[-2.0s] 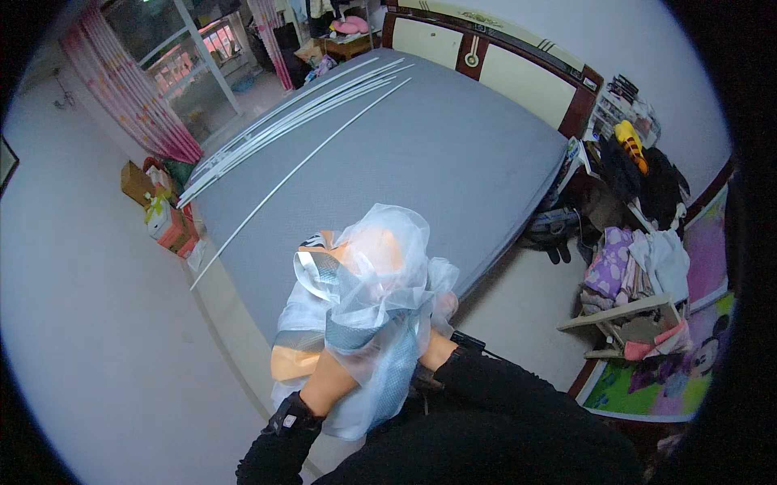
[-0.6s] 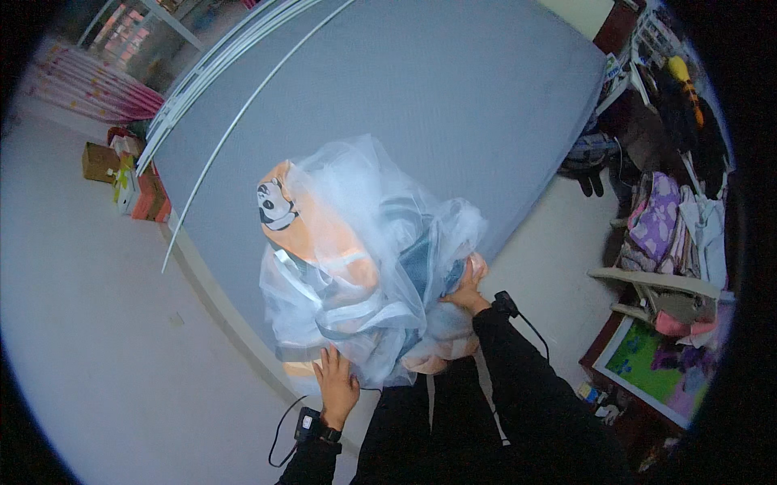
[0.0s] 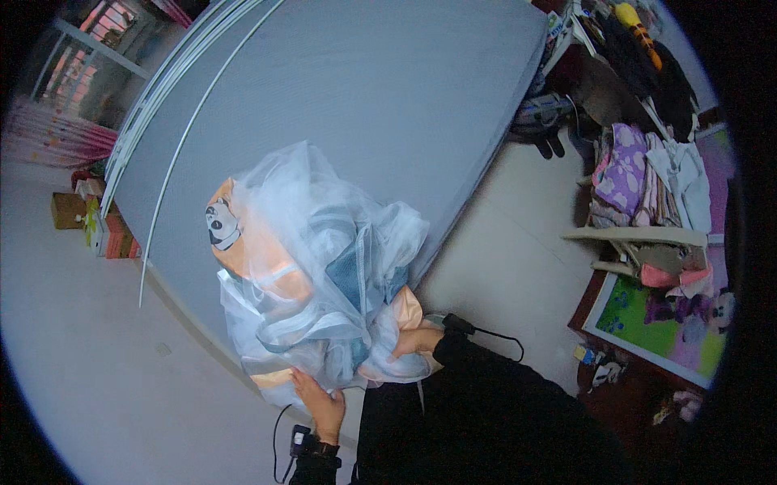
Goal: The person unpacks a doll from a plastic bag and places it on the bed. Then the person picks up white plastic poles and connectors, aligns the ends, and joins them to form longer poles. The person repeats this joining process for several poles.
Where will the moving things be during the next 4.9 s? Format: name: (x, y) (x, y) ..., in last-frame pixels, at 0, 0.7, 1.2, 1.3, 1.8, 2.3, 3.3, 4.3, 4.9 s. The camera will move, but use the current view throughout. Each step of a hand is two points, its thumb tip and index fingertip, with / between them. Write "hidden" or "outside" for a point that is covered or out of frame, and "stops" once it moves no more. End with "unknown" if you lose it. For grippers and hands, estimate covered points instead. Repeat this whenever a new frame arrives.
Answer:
blue and orange mesh netting bundle: (322, 273) (289, 295) (276, 314) (260, 316) (288, 266) (294, 268) (288, 252) stops
left hand: (340, 387)/(314, 370) (280, 374)/(289, 345) (239, 383)/(228, 350) (217, 363)/(201, 344) (276, 346)/(287, 335) (301, 393)/(293, 382) outside (166, 469)/(163, 468) (128, 327)/(131, 320)
right hand: (390, 359)/(382, 338) (382, 353)/(388, 300) (339, 400)/(307, 352) (256, 350)/(217, 267) (282, 291)/(281, 279) (367, 305)/(361, 289) outside (164, 455)/(167, 457) (115, 325)/(117, 324)

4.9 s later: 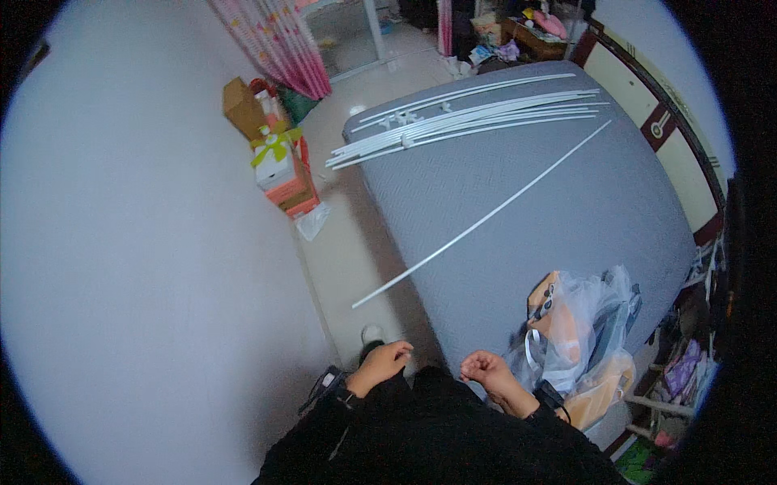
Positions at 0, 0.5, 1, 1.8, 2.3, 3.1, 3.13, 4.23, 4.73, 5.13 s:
long white sectional pole: (498, 209) (498, 209) (520, 182) (552, 227) (471, 184) (511, 214) (512, 214) (502, 205) (511, 213) (501, 224)
left hand: (409, 356)/(410, 349) (390, 304)/(389, 282) (390, 265)/(380, 269) (337, 208)/(328, 201) (403, 87)/(401, 82) (458, 116)/(451, 104) (461, 119)/(452, 106) (438, 122)/(426, 119) (435, 129)/(434, 126) (430, 132)/(431, 127)
right hand: (463, 368)/(464, 367) (438, 309)/(434, 310) (439, 290)/(435, 292) (543, 195)/(532, 193) (548, 161)/(531, 159) (601, 218)/(580, 210) (603, 218)/(582, 211) (587, 175)/(560, 155) (592, 150)/(560, 135) (587, 178)/(557, 157)

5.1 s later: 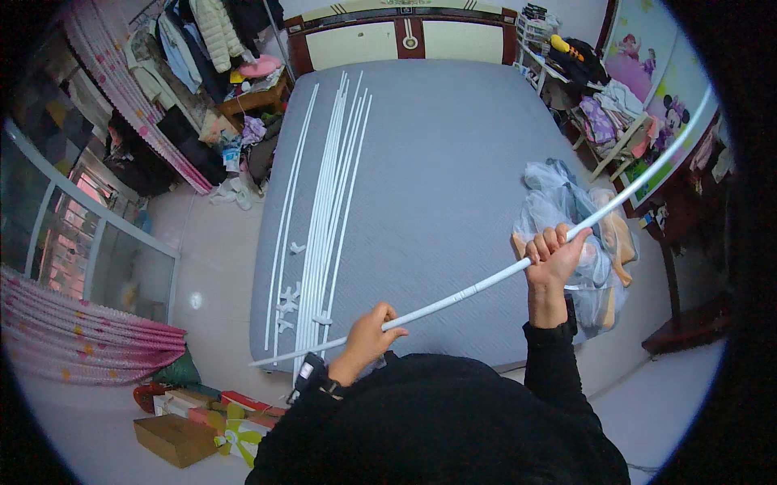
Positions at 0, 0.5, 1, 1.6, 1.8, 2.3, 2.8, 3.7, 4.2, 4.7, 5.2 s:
long white sectional pole: (486, 283) (477, 301) (466, 307) (454, 316) (449, 315) (492, 297) (532, 274) stops
left hand: (404, 327)/(395, 321) (393, 346)/(386, 337) (370, 349)/(364, 345) (360, 353)/(350, 345) (356, 345)/(347, 339) (394, 339)/(386, 332) (445, 331)/(438, 331) (425, 326)/(419, 325) (420, 314)/(410, 313) (430, 310)/(421, 308) (419, 315)/(414, 313)
right hand: (591, 229)/(563, 242) (590, 240)/(562, 251) (582, 250)/(551, 260) (576, 270)/(544, 278) (575, 270)/(543, 277) (600, 254)/(574, 261) (607, 224)/(589, 232) (641, 223)/(620, 231) (656, 224)/(634, 229) (658, 229)/(636, 233) (663, 225)/(643, 228)

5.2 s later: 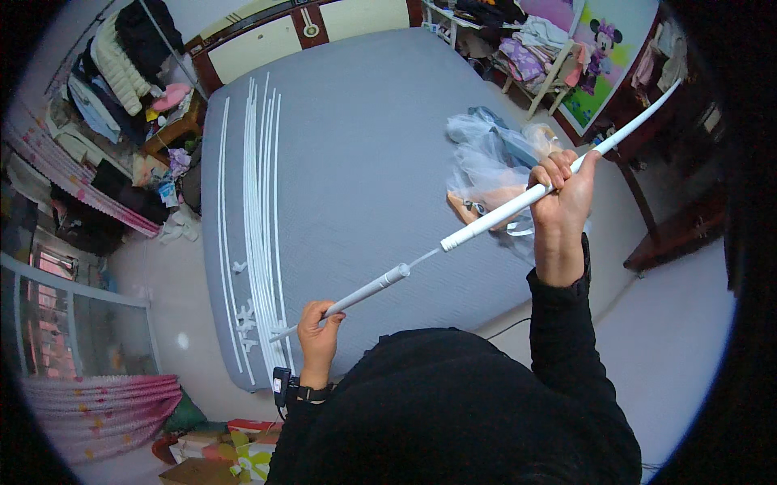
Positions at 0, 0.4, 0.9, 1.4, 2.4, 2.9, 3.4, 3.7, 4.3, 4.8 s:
long white sectional pole: (441, 246) (442, 253) (438, 256) (437, 252) (445, 241) (447, 241) (461, 250) (452, 240) (461, 243) (438, 262)
left hand: (341, 312)/(335, 312) (338, 312)/(331, 312) (343, 303)/(337, 295) (342, 311)/(332, 299) (356, 307)/(351, 304) (364, 306)/(360, 302) (386, 317)/(375, 331) (390, 306)/(371, 317) (368, 310)/(364, 335) (348, 329)/(333, 345)
right hand: (599, 152)/(571, 162) (611, 148)/(578, 156) (602, 144)/(570, 155) (603, 146)/(569, 157) (569, 153)/(537, 165) (569, 152)/(537, 166) (579, 132)/(555, 159) (579, 129)/(547, 152) (581, 136)/(554, 153) (614, 94)/(600, 107)

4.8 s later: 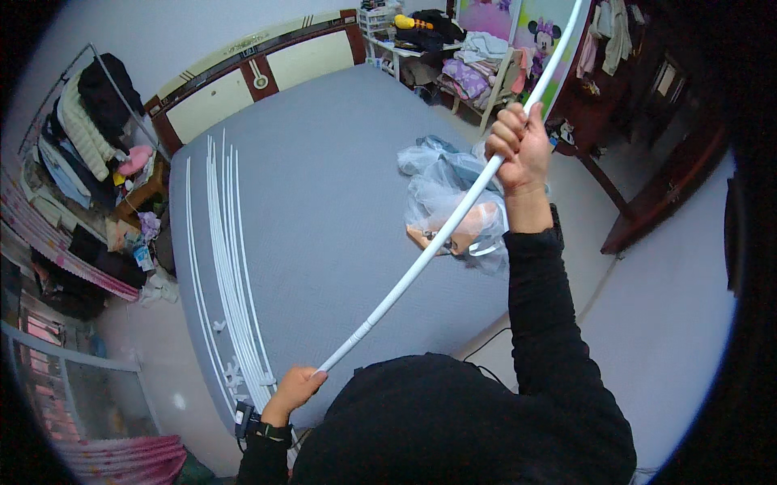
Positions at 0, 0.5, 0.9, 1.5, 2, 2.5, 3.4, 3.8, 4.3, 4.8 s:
long white sectional pole: (388, 302) (371, 281) (327, 291) (327, 282) (315, 286) (309, 286) (365, 290) (367, 296) (367, 295) (363, 301)
left hand: (325, 373)/(314, 389) (300, 351)/(278, 362) (273, 326)/(264, 326) (268, 322)/(262, 320) (268, 317)/(265, 317) (267, 313)/(266, 308) (270, 357)/(261, 364) (280, 365)/(271, 368) (272, 364)/(268, 366) (272, 369)/(266, 370)
right hand: (540, 101)/(525, 119) (529, 138)/(509, 147) (532, 155)/(518, 154) (525, 152)/(510, 147) (518, 154)/(504, 148) (499, 174)/(491, 179) (541, 135)/(528, 154) (547, 141)/(530, 148) (543, 150)/(528, 144) (542, 152)/(528, 147)

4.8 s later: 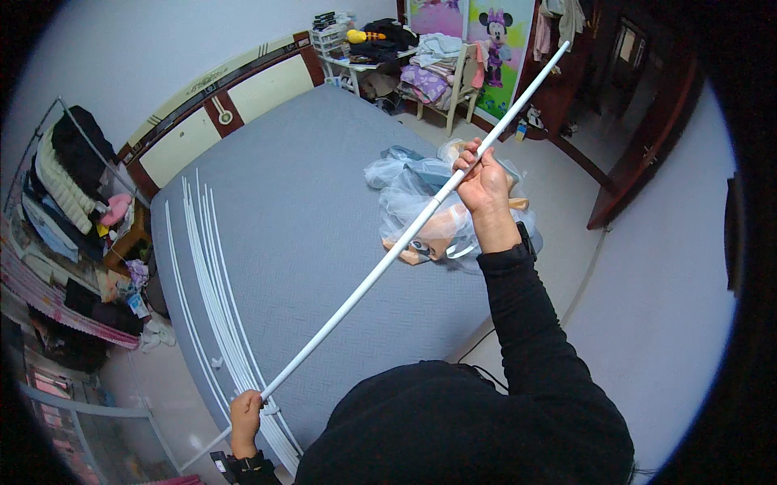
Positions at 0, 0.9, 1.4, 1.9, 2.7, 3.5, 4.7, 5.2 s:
long white sectional pole: (333, 323) (332, 326) (337, 326) (337, 319) (327, 327) (328, 329) (380, 323) (394, 333)
left hand: (264, 397)/(260, 399) (260, 403)/(254, 409) (272, 401)/(266, 408) (276, 404)/(276, 406) (273, 405)/(272, 405) (275, 410)/(273, 411) (294, 428)/(293, 423) (310, 440)/(301, 441)
right hand: (494, 145)/(478, 143) (502, 140)/(486, 139) (492, 136)/(479, 140) (459, 146)/(447, 145) (444, 149)/(434, 156) (450, 146)/(434, 142) (509, 101)/(495, 112) (521, 98)/(506, 110)

